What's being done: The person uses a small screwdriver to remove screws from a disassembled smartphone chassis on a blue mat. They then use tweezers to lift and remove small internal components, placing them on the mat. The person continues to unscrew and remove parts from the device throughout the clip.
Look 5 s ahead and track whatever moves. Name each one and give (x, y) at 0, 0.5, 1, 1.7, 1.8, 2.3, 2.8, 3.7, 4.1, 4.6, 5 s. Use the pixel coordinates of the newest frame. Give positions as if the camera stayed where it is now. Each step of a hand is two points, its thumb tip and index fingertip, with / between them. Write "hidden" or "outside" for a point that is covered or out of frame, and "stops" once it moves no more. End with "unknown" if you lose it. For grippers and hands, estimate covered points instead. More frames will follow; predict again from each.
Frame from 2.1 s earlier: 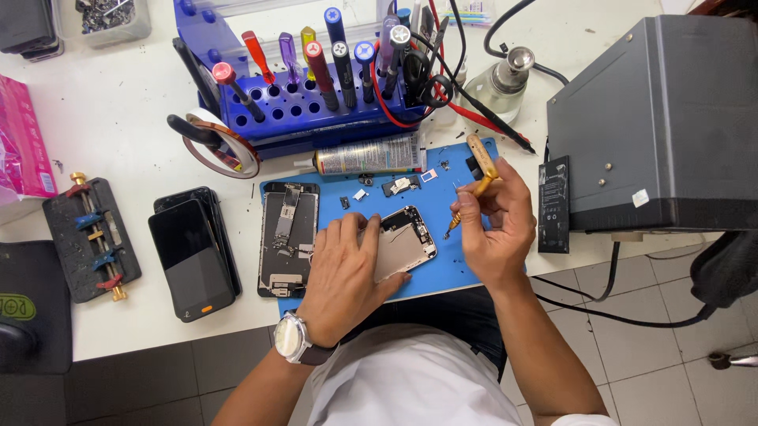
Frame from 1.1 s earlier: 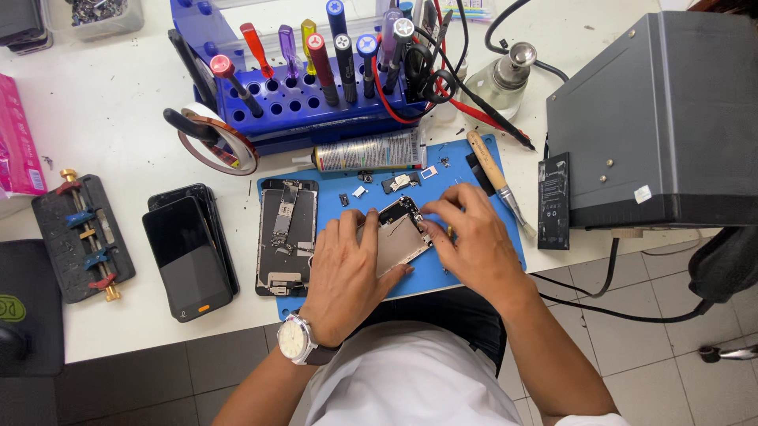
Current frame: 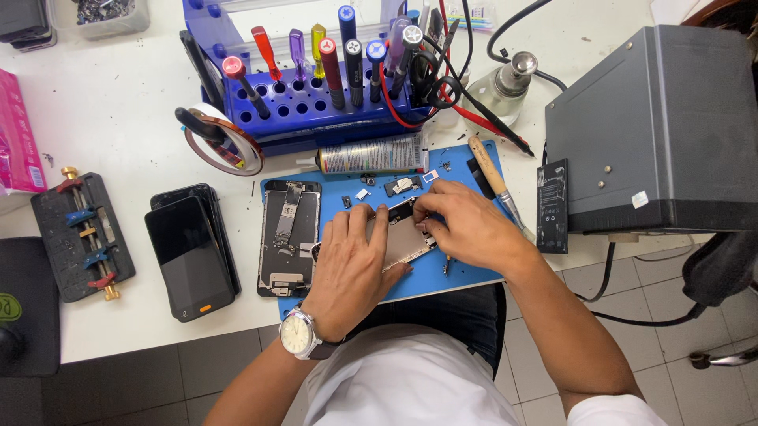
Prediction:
tiny metal bracket: hidden hidden hidden hidden hidden (406, 232) (407, 234) (416, 197) stops
left hand: (404, 269)/(385, 210) (404, 269)/(382, 210) (401, 273)/(376, 213) (399, 276)/(370, 219) (400, 276)/(369, 219) (401, 276)/(370, 220) (401, 276)/(371, 221) (403, 275)/(365, 212) (401, 277)/(373, 215) stops
right hand: (422, 222)/(415, 222) (424, 223)/(418, 217) (422, 218)/(415, 219) (410, 233)/(409, 230) (411, 232)/(408, 232) (410, 233)/(406, 233) (409, 237)/(406, 236) (425, 192)/(422, 192) (436, 205)/(433, 203) (429, 207)/(424, 206) (435, 218)/(459, 196)

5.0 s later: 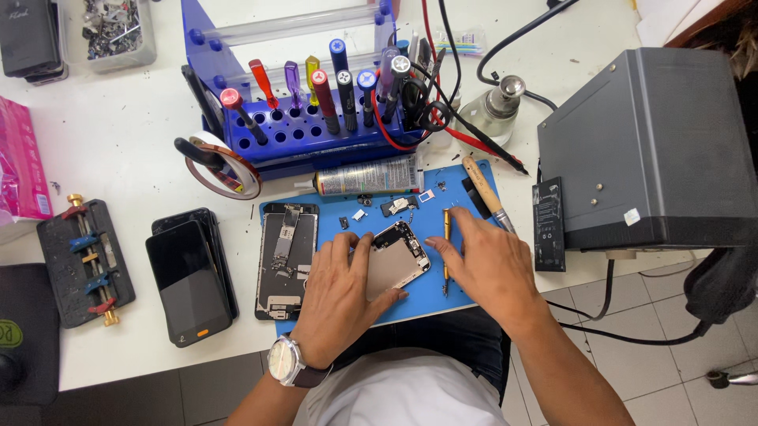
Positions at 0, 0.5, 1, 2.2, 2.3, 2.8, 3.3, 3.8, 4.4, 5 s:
gold precision screwdriver: (447, 248) (457, 222) (439, 209) (406, 218) (407, 220) (404, 227) (411, 230) (414, 232) (417, 227) (415, 224)
left hand: (404, 292)/(370, 237) (405, 294)/(376, 237) (410, 300)/(382, 241) (399, 303)/(381, 243) (400, 304)/(378, 244) (404, 305)/(386, 239) (402, 311)/(391, 241) (409, 303)/(392, 230) (415, 303)/(401, 232) (415, 300)/(400, 234)
right hand: (429, 237)/(453, 215) (453, 223)/(459, 172) (435, 215)/(452, 178) (400, 229)/(403, 202) (404, 230)/(406, 204) (401, 233)/(407, 208) (409, 233)/(415, 206) (407, 237)/(417, 211) (417, 234)/(415, 210) (418, 234)/(411, 210)

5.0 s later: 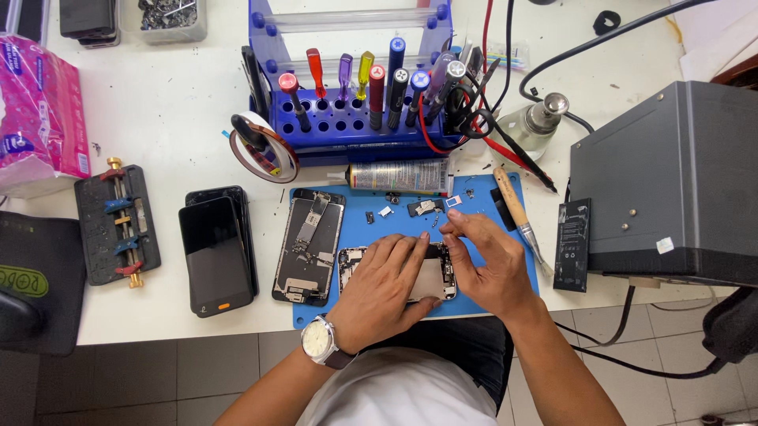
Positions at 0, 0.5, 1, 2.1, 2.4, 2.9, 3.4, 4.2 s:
right hand: (446, 237)/(445, 213) (447, 242)/(449, 220) (450, 239)/(455, 216) (456, 236)/(466, 214) (452, 238)/(461, 216) (451, 240)/(467, 218) stops

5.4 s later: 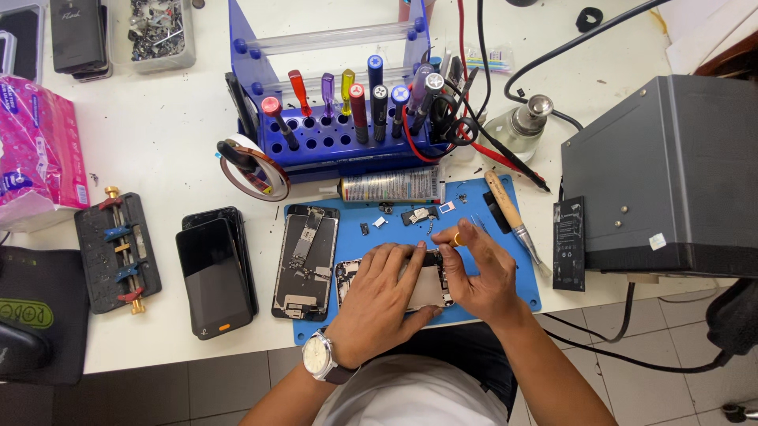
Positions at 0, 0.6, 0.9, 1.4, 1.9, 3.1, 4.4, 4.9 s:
gold precision screwdriver: (452, 240) (449, 243) (453, 239) (446, 239) (476, 227) (479, 228) (465, 243) (472, 247)
left hand: (441, 307)/(425, 245) (444, 313)/(429, 245) (445, 308)/(436, 247) (445, 313)/(432, 240) (432, 286)/(427, 236) (433, 248)/(429, 245) (426, 308)/(400, 241) (420, 292)/(400, 247)
right hand: (444, 248)/(462, 223) (441, 253)/(454, 226) (443, 249)/(457, 224) (443, 247)/(451, 226) (470, 233)/(497, 200) (476, 229)/(516, 199) (451, 239)/(451, 218) (446, 252)/(444, 240)

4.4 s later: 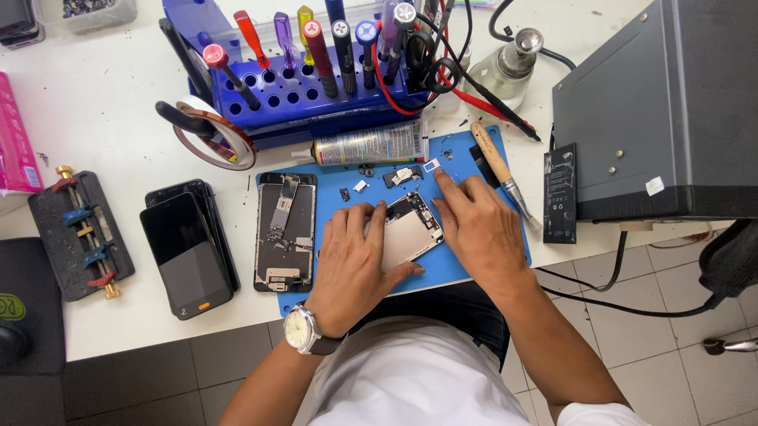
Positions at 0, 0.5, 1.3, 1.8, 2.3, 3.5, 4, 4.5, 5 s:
blue metal tweezers: hidden hidden (481, 210) (477, 209) (480, 208) (450, 245) (441, 244) (433, 250) (439, 251)
left hand: (413, 271)/(382, 204) (406, 255)/(383, 210) (410, 217)/(400, 217) (406, 216)/(400, 215) (404, 217)/(396, 216) (397, 214)/(393, 210) stops
right hand: (437, 198)/(436, 175) (432, 212)/(429, 199) (482, 184)/(483, 173) (476, 206)/(477, 201) (484, 200)/(485, 195) (425, 223)/(425, 220) (419, 226)/(415, 216) (414, 231)/(413, 217) (414, 233)/(416, 218)

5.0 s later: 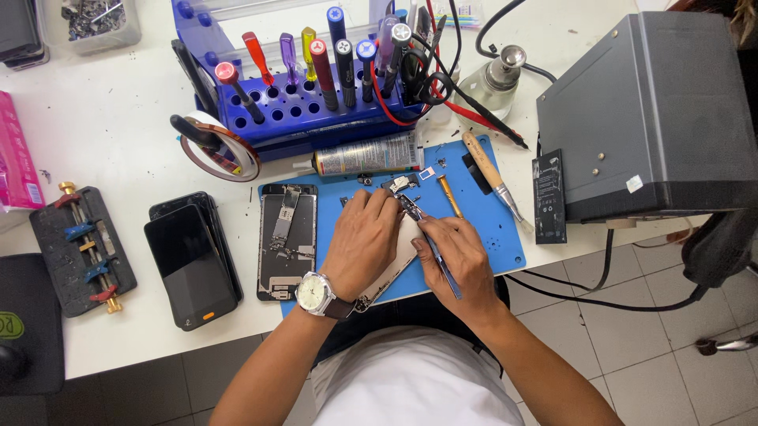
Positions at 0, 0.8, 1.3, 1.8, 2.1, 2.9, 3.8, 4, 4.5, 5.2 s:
open smartphone chassis: (378, 253) (377, 252) (372, 253) (366, 252) (369, 250) (380, 249) (376, 244) (380, 243) (381, 239) (374, 238)
blue metal tweezers: (437, 254) (438, 254) (431, 247) (385, 228) (365, 208) (462, 207) (449, 241) (447, 241) (438, 244) hidden
left hand: (398, 218)/(393, 217) (395, 215)/(390, 216) (381, 225)/(368, 213) (395, 264)/(374, 235) (398, 265)/(375, 235) (403, 275)/(372, 217) (402, 261)/(353, 196) (407, 262)/(351, 196) (410, 260)/(343, 195) (361, 253)/(333, 197)
right hand: (413, 239)/(414, 224) (409, 241)/(411, 227) (405, 230)/(402, 218) (364, 218)/(353, 205) (351, 207)/(329, 202) (425, 199)/(418, 193) (452, 230)/(428, 215) (451, 229)/(430, 212) (451, 236)/(425, 213) (364, 214)/(373, 208)

